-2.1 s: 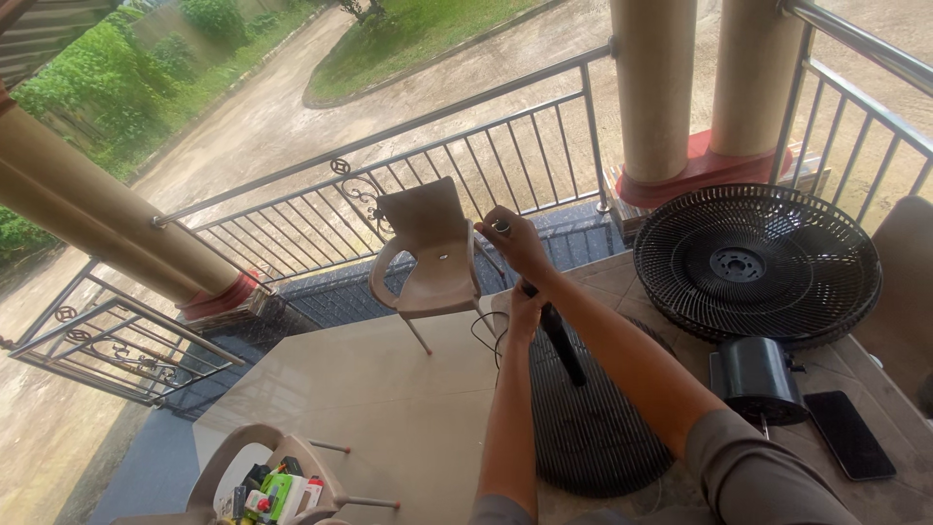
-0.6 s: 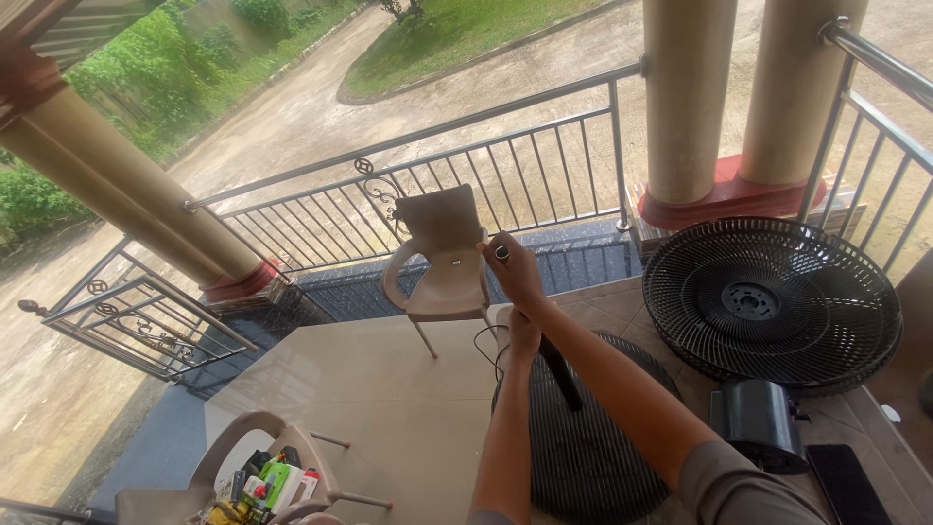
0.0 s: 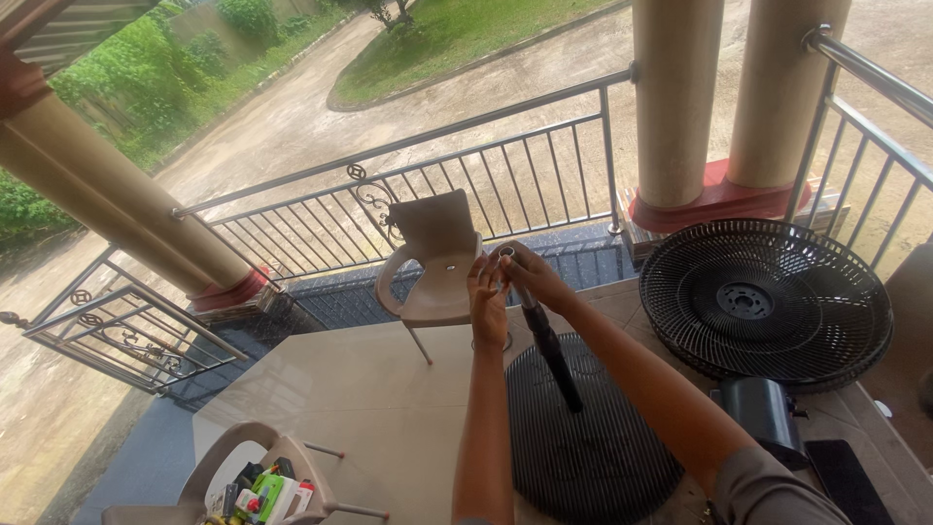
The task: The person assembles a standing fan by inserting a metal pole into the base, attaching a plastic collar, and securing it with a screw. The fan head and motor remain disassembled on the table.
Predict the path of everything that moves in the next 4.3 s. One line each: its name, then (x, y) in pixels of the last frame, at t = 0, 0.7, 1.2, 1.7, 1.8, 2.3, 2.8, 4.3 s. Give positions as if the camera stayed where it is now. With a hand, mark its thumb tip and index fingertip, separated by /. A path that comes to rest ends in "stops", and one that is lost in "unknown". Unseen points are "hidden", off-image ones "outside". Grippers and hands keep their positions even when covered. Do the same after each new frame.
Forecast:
chrome metal fan pole: (515, 273) (527, 278) (526, 286) stops
left hand: (492, 289)/(482, 259) (524, 229)/(530, 266) (529, 234)/(522, 264) (526, 229)/(527, 262) (528, 230)/(526, 263) (532, 237)/(524, 267) (526, 236)/(524, 266) (530, 243)/(520, 267)
right hand: (498, 268)/(495, 265) (526, 325)/(536, 315) (526, 332)/(523, 321) (524, 319)/(534, 310) (523, 324)/(531, 313) (521, 327)/(528, 321) (517, 309)/(530, 297) (519, 326)/(524, 322)

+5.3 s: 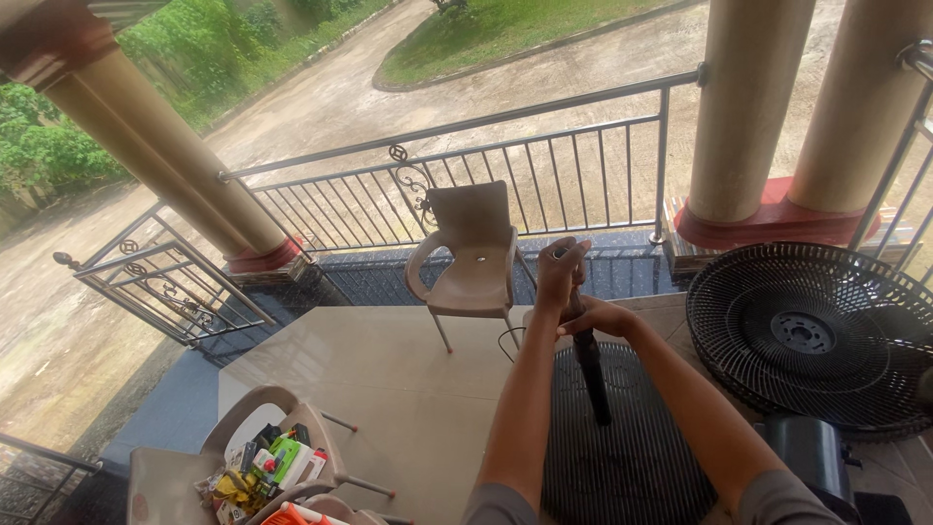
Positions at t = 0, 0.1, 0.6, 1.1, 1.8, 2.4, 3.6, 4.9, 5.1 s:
left hand: (587, 244)/(570, 263) (589, 244)/(568, 265) (576, 238)/(576, 263) (592, 246)/(575, 267) (574, 245)/(575, 270) (586, 256)/(572, 274) (588, 256)/(576, 277) stops
right hand: (565, 328)/(562, 320) (563, 330)/(564, 325) (562, 311)/(570, 306) (568, 323)/(564, 316) (559, 309)/(575, 290) (567, 333)/(565, 328) (561, 322)/(562, 317) (565, 315)/(575, 304) (559, 320)/(570, 295)

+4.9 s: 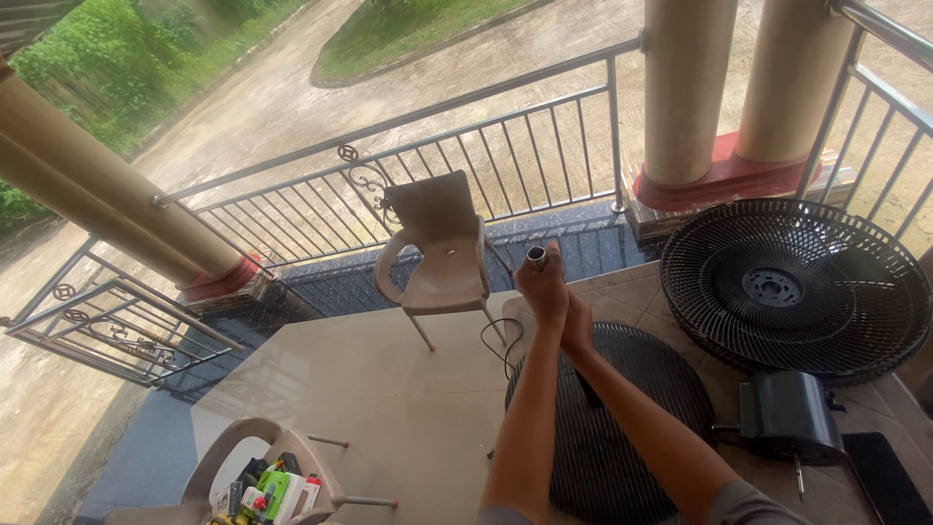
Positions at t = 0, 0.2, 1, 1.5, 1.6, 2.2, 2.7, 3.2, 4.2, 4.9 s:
chrome metal fan pole: (542, 268) (543, 269) (558, 257) (594, 274) (588, 274) (597, 285) (575, 301) (549, 320) (618, 283) (607, 295)
black pole locking collar: hidden hidden hidden (579, 311) (579, 311) (580, 324) (575, 337) (563, 322) hidden (615, 336)
left hand: (552, 246)/(556, 271) (557, 249)/(555, 270) (548, 245)/(554, 266) (572, 296)/(565, 286) (575, 299)/(569, 292) (592, 302)/(581, 306) (581, 308)/(574, 308) (588, 316)/(581, 312) (599, 323)/(584, 301) (585, 324)/(562, 291)
right hand: (544, 306)/(552, 293) (540, 312)/(547, 285) (542, 299)/(554, 278) (626, 339)/(647, 299) (642, 367)/(657, 334) (686, 462)/(684, 448) (524, 287)/(537, 258) (518, 256)/(540, 282) (548, 281)/(567, 276) outside/(728, 508)

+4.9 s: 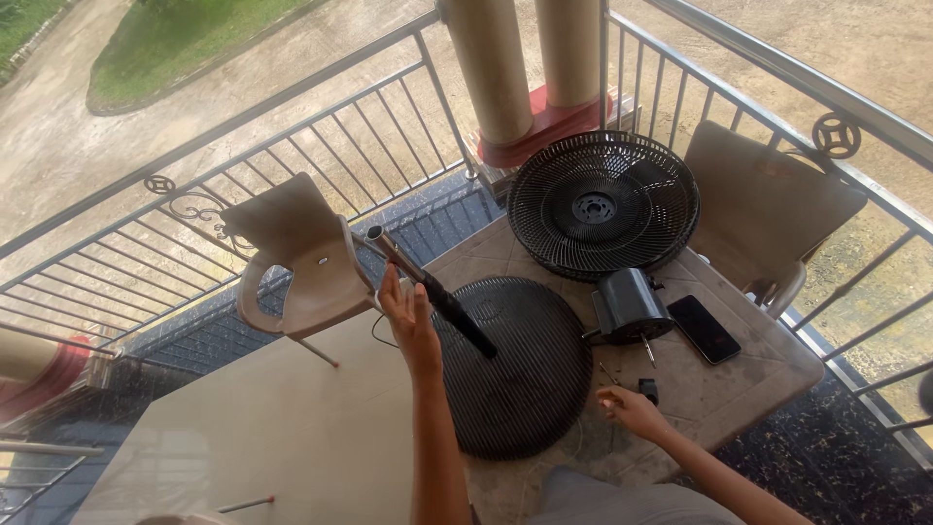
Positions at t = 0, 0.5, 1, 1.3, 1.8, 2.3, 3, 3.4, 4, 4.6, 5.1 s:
black plastic neck connector: (647, 391) (632, 388) (634, 387) (634, 387) (634, 387) (634, 387) (602, 381) (594, 397) stops
left hand: (422, 291)/(396, 272) (468, 482)/(446, 469) (443, 481)/(423, 468) (410, 437)/(390, 421) (386, 223)/(344, 196) (402, 209)/(405, 208) (365, 208)/(376, 216) (366, 210)/(380, 211) (360, 215)/(375, 212) (359, 217)/(375, 212) (361, 225)/(378, 221)
right hand: (602, 399)/(595, 389) (629, 390)/(629, 385) (604, 405)/(611, 396) (554, 401)/(555, 387) (564, 412)/(557, 362) (629, 426)/(623, 385) (598, 401)/(596, 385) (595, 420)/(585, 403) (597, 413)/(585, 387) (608, 420)/(576, 400) (600, 419)/(583, 403)

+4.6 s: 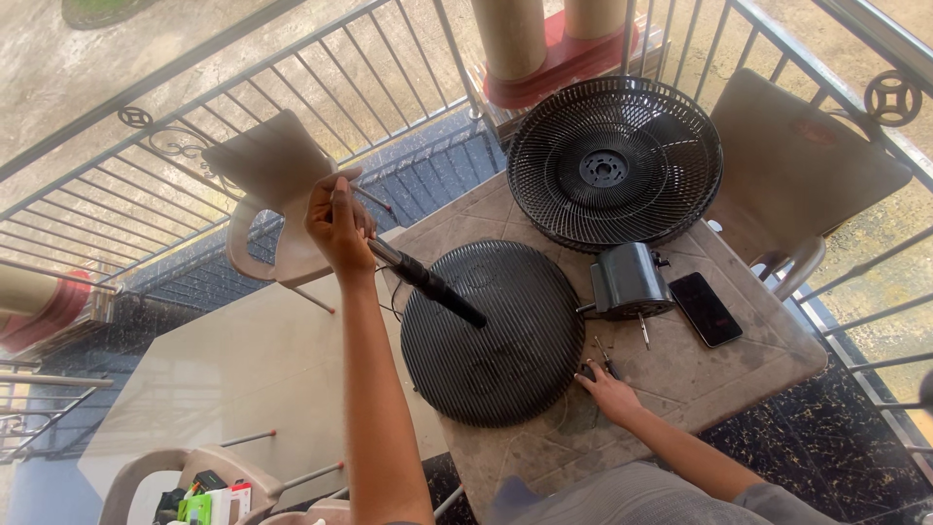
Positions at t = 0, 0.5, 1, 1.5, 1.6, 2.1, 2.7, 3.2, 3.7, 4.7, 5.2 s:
chrome metal fan pole: (372, 244) (379, 252) (388, 259) (384, 240) (388, 239) (397, 232) (388, 235) (391, 241) (396, 239) (399, 242) (403, 251)
black plastic neck connector: (586, 375) (589, 380) (571, 369) (562, 410) (565, 413) (553, 391) (507, 406) (371, 260) (329, 259) (327, 269) (331, 322)
left hand: (339, 183)/(358, 177) (340, 192)/(361, 188) (358, 193)/(379, 186) (395, 190)/(407, 207) (401, 188)/(410, 205) (417, 204)/(418, 214) (414, 227)/(415, 233) (367, 251)/(418, 234) (375, 240)/(425, 234) stops
right hand: (605, 394)/(574, 372) (597, 392)/(581, 375) (574, 349)/(574, 344) (574, 382)/(573, 370) (577, 391)/(579, 369) (598, 349)/(578, 342) (533, 369)/(525, 326) (404, 228)/(404, 183) (366, 227)/(360, 184) (371, 234)/(345, 192) (397, 236)/(398, 234)

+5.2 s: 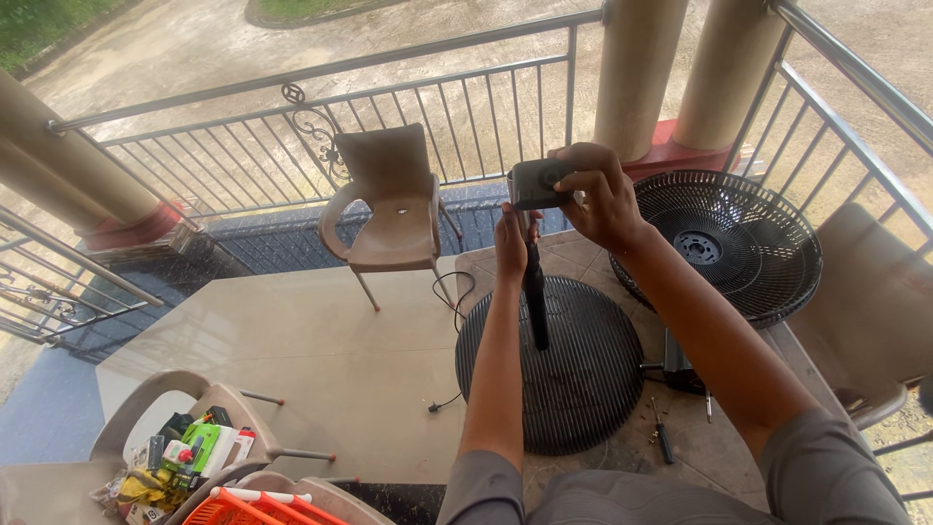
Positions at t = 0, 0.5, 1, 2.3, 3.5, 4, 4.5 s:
black plastic neck connector: (539, 184) (532, 160) (507, 169) (537, 148) (523, 158) (524, 161) (558, 149)
right hand: (549, 186)/(565, 173) (554, 148)/(553, 140) (511, 190)/(521, 162) (557, 155)/(558, 132) (519, 167)/(526, 144) (530, 164)/(532, 143) (569, 152)/(555, 141)

